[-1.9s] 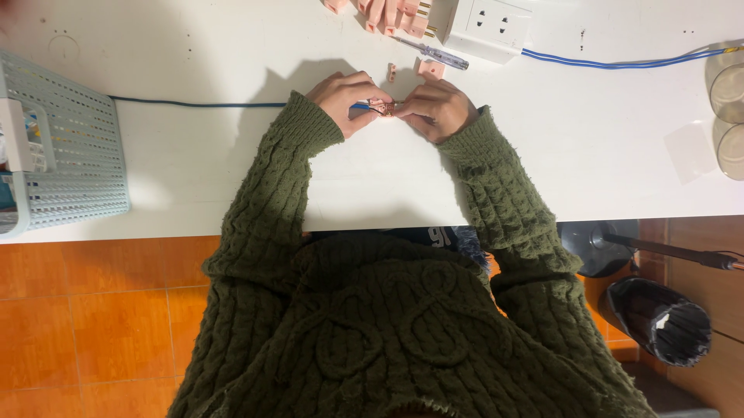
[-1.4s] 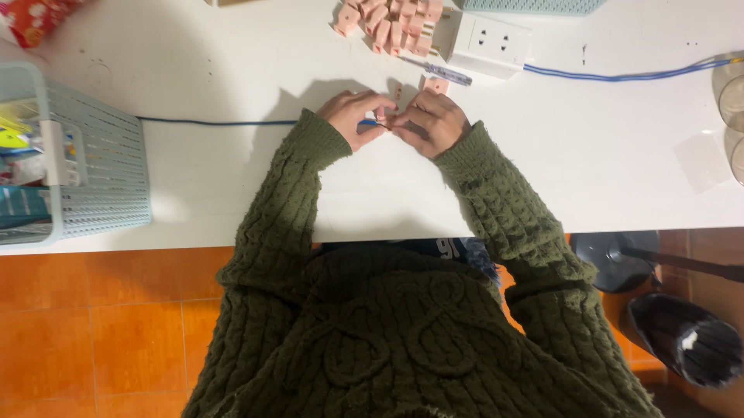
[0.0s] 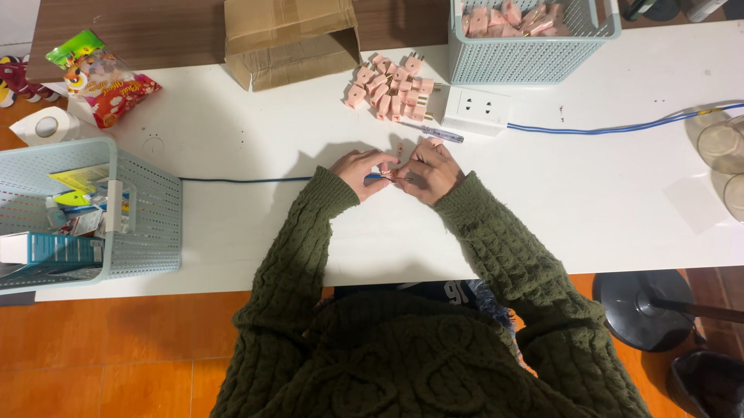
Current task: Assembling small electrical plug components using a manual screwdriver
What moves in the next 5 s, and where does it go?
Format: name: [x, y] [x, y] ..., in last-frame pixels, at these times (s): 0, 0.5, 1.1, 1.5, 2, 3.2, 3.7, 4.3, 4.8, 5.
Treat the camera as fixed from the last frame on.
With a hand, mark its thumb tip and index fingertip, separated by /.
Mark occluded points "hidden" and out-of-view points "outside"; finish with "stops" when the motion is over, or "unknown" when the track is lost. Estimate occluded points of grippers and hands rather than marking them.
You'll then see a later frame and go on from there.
clear-handled screwdriver: [436, 132] [436, 132] [436, 132] [436, 132] [432, 131] [435, 120] [460, 126] [452, 131] [430, 144] [424, 148]
small pink cord clamp: [400, 150] [400, 150] [400, 150] [400, 150] [400, 150] [395, 140] [394, 158] [396, 175] stops
left hand: [385, 185]/[396, 163] [384, 185]/[395, 163] [384, 186]/[395, 158] [384, 186]/[394, 157] [386, 152]/[387, 136] [398, 147]/[396, 144] [396, 162]/[399, 149] [397, 184]/[402, 171] stops
right hand: [394, 181]/[401, 175] [396, 181]/[402, 175] [396, 181]/[400, 175] [395, 179]/[402, 174] [434, 141]/[437, 126] [447, 130]/[449, 122] [453, 124]/[457, 117] [449, 128]/[453, 119] [432, 144]/[434, 129] [425, 149]/[423, 136]

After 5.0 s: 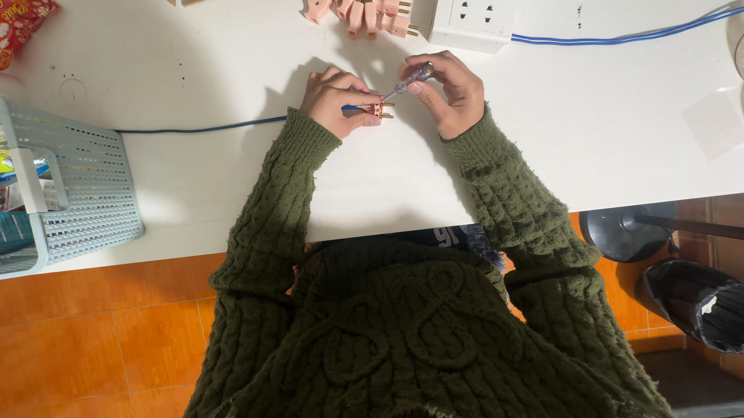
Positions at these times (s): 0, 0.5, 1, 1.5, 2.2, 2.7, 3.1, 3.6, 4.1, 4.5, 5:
clear-handled screwdriver: [410, 79] [403, 84] [383, 84] [377, 84] [380, 92] [377, 93] [384, 88] [382, 99] [428, 56] [429, 68] [391, 101]
pink plug cover: [407, 70] hidden hidden hidden hidden hidden hidden hidden hidden [410, 74] [373, 109]
left hand: [379, 122]/[380, 101] [380, 122]/[376, 104] [380, 117]/[376, 107] [386, 125]/[357, 120] [384, 127]/[356, 119] [385, 128]/[359, 120] [387, 129]/[359, 121] [386, 127]/[361, 119] [385, 125]/[386, 87] [353, 87]/[349, 85] [357, 86]/[343, 87]
right hand: [411, 82]/[408, 62] [409, 84]/[401, 58] [378, 86]/[375, 60] [382, 86]/[368, 58] [387, 91]/[373, 68] [385, 95]/[372, 73] [389, 95]/[374, 69] [388, 101]/[373, 77] [406, 71]/[411, 39] [406, 79]/[411, 58] [370, 121]/[374, 99]

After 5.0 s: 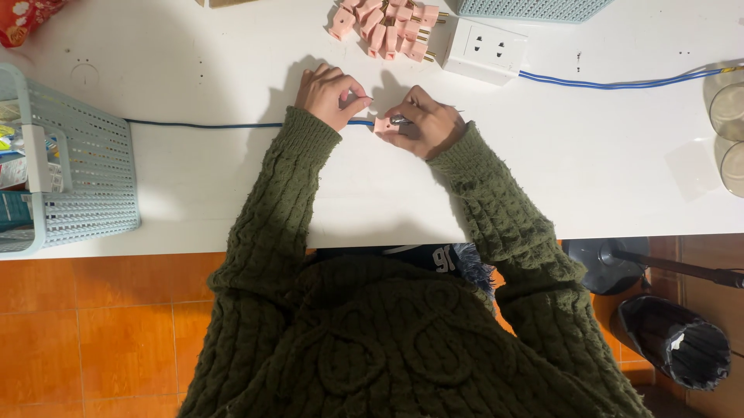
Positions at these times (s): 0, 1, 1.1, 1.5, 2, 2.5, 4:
pink plug body with brass pins: [386, 127] [386, 121] [388, 119] [393, 103] [361, 54] [381, 85] [346, 48]
clear-handled screwdriver: [405, 118] [406, 115] [407, 114] [414, 101] [393, 101] [408, 96] [424, 70]
pink plug cover: [386, 124] [387, 120] [388, 119] [390, 104] [358, 55] [379, 86] [346, 50]
dark blue cable: [239, 125] [237, 123] [238, 126] [234, 129] [234, 132] [230, 133] [239, 145]
left hand: [370, 101]/[357, 101] [388, 120]/[386, 102] [386, 118]/[386, 100] [390, 110]/[391, 99] [356, 69]/[348, 55] [381, 100]/[385, 91] [337, 53]/[345, 49]
right hand: [381, 135]/[387, 116] [386, 132]/[395, 109] [386, 130]/[393, 106] [387, 117]/[399, 92] [366, 108]/[369, 96] [388, 91]/[385, 87] [416, 77]/[430, 71]

